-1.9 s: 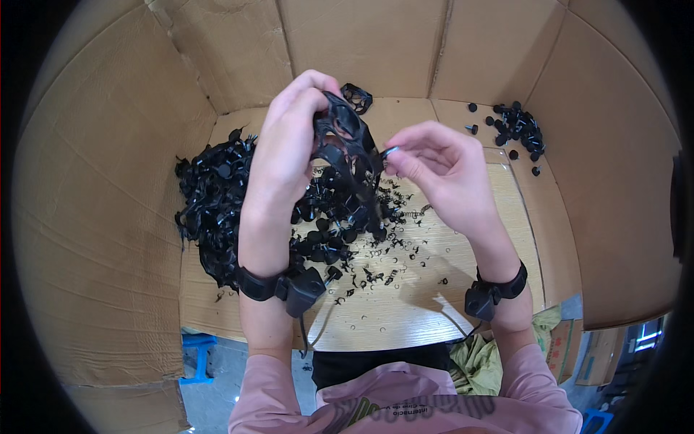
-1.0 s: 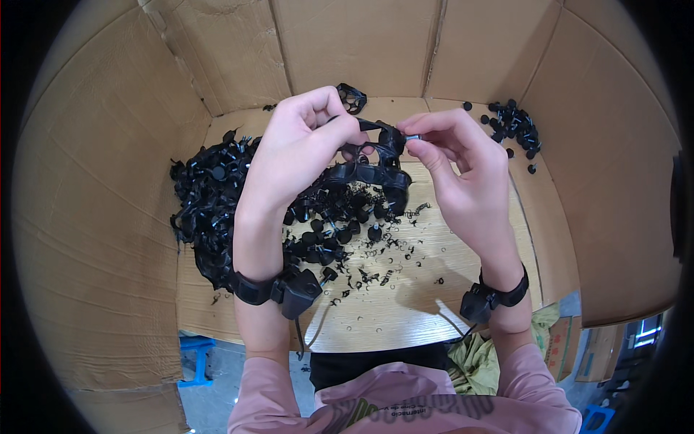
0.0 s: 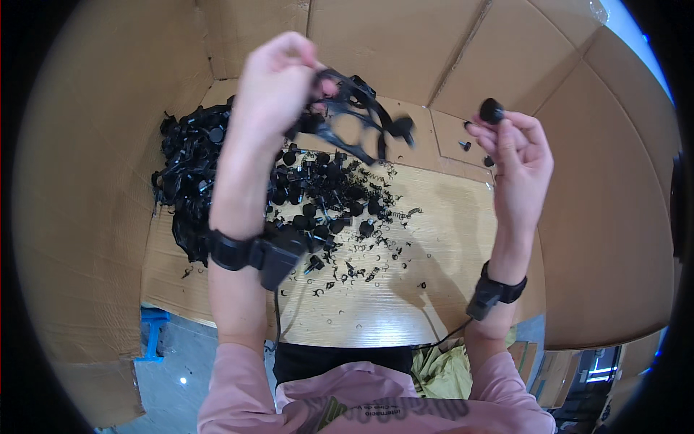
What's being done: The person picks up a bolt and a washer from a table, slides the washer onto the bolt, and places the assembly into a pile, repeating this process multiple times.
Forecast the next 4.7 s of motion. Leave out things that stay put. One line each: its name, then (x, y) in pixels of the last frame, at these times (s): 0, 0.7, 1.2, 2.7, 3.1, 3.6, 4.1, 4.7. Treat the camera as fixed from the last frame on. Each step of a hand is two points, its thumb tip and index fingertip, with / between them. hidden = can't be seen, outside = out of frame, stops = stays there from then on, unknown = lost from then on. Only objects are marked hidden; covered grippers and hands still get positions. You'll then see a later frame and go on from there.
black perforated rubber sheet: (345, 114) (328, 150) (321, 137) (340, 86) stops
bolt with black rubber head: (403, 128) (406, 146) (408, 161) hidden hidden hidden hidden hidden
bolt with black rubber head: hidden hidden hidden hidden hidden (344, 228) (403, 170) (476, 148)
left hand: (316, 70)/(319, 60) (338, 82)/(344, 67) (298, 69)/(308, 60) (281, 26)/(284, 37) (217, 16)/(237, 29) (179, 33)/(208, 43) (340, 97)/(340, 87) (442, 154)/(459, 123)
right hand: (499, 121)/(497, 117) (382, 187)/(378, 148) (396, 179)/(396, 153) (386, 197)/(387, 162) (305, 270)/(285, 234) (357, 245)/(354, 231) (402, 189)/(426, 148) (486, 174)/(498, 127)

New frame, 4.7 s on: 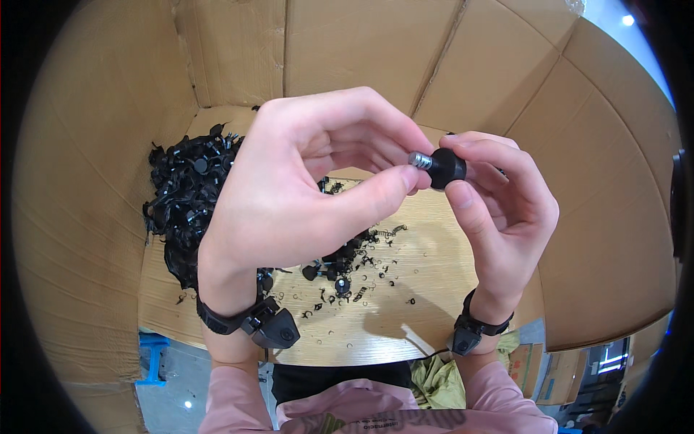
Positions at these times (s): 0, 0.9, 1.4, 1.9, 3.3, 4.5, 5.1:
bolt with black rubber head: (441, 167) (444, 175) (448, 175) (442, 177) (431, 181) (434, 180) (438, 180)
left hand: (404, 177)/(421, 145) (404, 174)/(417, 160) (409, 184)/(424, 158) (406, 180)/(420, 167) (396, 183)/(409, 167) stops
right hand: (454, 193)/(465, 143) (450, 201)/(462, 153) (462, 185)/(467, 144) (458, 182)/(460, 147) (447, 181)/(444, 155) (442, 204)/(455, 158) (444, 198)/(455, 155)

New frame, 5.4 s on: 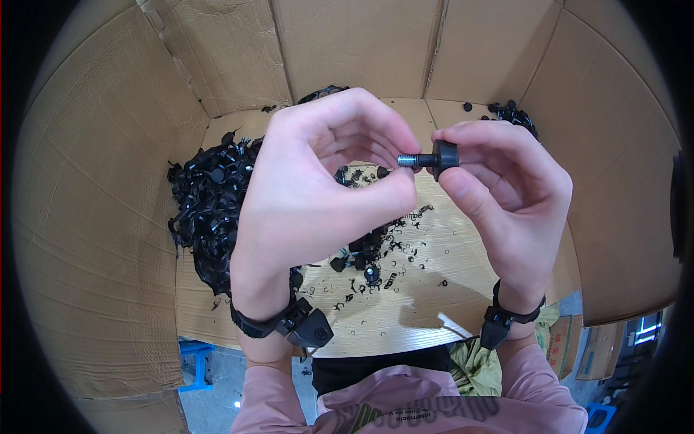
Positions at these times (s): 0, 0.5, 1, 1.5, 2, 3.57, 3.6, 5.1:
bolt with black rubber head: (436, 161) (444, 153) (441, 148) (435, 159) (435, 164) (476, 147) (475, 155) (491, 125)
left hand: (405, 173)/(410, 145) (413, 174)/(418, 138) (395, 139)/(407, 112) (399, 167)/(408, 146) (399, 175)/(406, 154) (426, 150)/(443, 123) (417, 144)/(436, 124) (288, 60)/(305, 55)
right hand: (444, 185)/(454, 133) (459, 162)/(462, 121) (455, 176)/(462, 124) (447, 189)/(457, 131) (444, 196)/(454, 140) (495, 156)/(488, 115) (495, 161)/(487, 120) (505, 142)/(513, 105)

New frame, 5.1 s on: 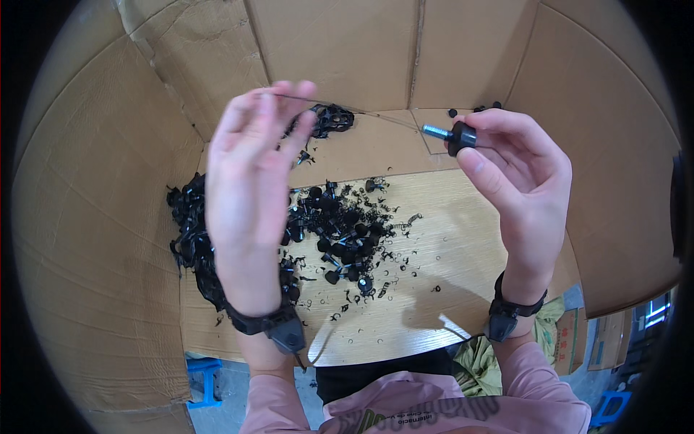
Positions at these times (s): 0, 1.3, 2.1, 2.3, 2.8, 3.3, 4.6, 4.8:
bolt with black rubber head: (455, 137) (405, 171) (412, 147) (436, 134) (488, 101) (457, 144) hidden hidden
bolt with black rubber head: hidden hidden hidden hidden hidden hidden (399, 159) (405, 172)
thin black rubber strand: (347, 107) (374, 153) (413, 167) (417, 172) hidden hidden hidden hidden
left hand: (266, 97)/(281, 89) (364, 140)/(364, 135) (382, 174)/(365, 154) (407, 190)/(398, 165) (389, 218)/(390, 208) (334, 172)/(327, 162) (386, 193)/(377, 164) (385, 194)/(383, 165)
right hand: (469, 152)/(476, 115) (421, 190)/(422, 147) (425, 169)/(430, 129) (445, 160)/(454, 115) (486, 126)/(503, 92) (472, 144)/(467, 127) (396, 175)/(404, 152) (400, 189)/(429, 141)

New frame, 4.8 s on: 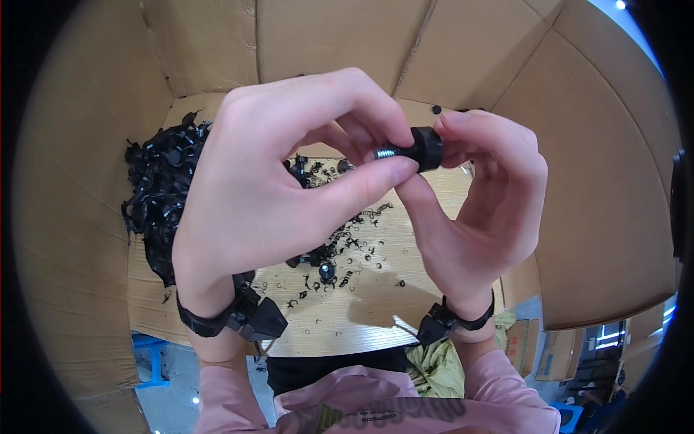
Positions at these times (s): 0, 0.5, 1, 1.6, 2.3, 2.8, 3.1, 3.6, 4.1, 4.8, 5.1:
bolt with black rubber head: (418, 150) (429, 156) (433, 143) (465, 131) (442, 157) (432, 161) (427, 163) (433, 159) (430, 157) (461, 145) (462, 167)
left hand: (388, 171)/(394, 136) (387, 167)/(399, 129) (381, 147)/(389, 129) (405, 137)/(401, 104) (405, 165)/(416, 125) (391, 170)/(406, 139) (389, 172)/(405, 140) (391, 168)/(406, 141) (406, 161)/(404, 126) (422, 162)/(414, 105) (427, 175)/(428, 131)
right hand: (402, 169)/(456, 119) (422, 188)/(444, 127) (418, 174)/(450, 113) (466, 154)/(476, 105) (470, 152)/(438, 136) (441, 170)/(435, 132) (432, 176)/(431, 132) (428, 183)/(441, 127) (420, 186)/(448, 124) (455, 174)/(479, 107) (512, 169)/(446, 147)

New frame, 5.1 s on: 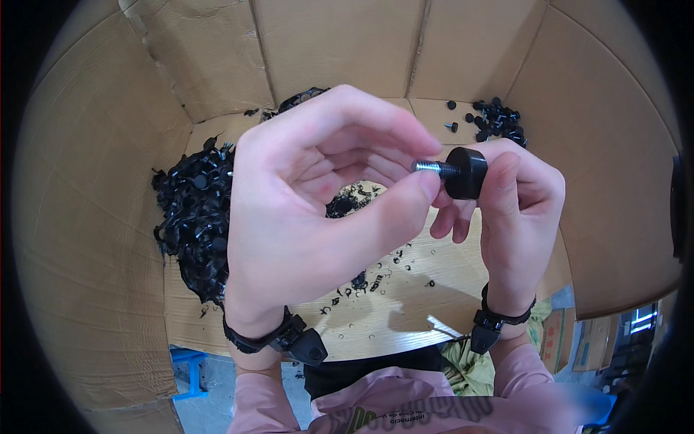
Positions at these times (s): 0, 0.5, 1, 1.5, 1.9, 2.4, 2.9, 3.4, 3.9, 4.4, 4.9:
bolt with black rubber head: (458, 171) (447, 165) (435, 165) (445, 167) (454, 150) (460, 126) (456, 122) (486, 102) (452, 122) (432, 151) (521, 131)
thin black rubber strand: hidden hidden hidden (420, 153) (409, 141) (436, 144) (395, 114) (398, 115) (400, 117) (404, 118) (329, 101)
left hand: (422, 184)/(420, 143) (407, 171)/(404, 148) (422, 185)/(407, 140) (402, 161)/(398, 114) (400, 149)/(387, 102) (421, 144)/(402, 91) (357, 117)/(361, 109) (197, 90)/(197, 87) (425, 142)/(425, 114) (384, 115)/(389, 100) (328, 111)/(326, 96)
right hand: (505, 169)/(447, 151) (454, 196)/(464, 122) (445, 189)/(459, 123) (467, 169)/(453, 128) (485, 150)/(463, 115) (477, 139)/(475, 98) (464, 135)/(466, 108) (491, 116)/(495, 92) (462, 148)/(475, 93) (452, 168)/(454, 118) (555, 127)/(499, 102)

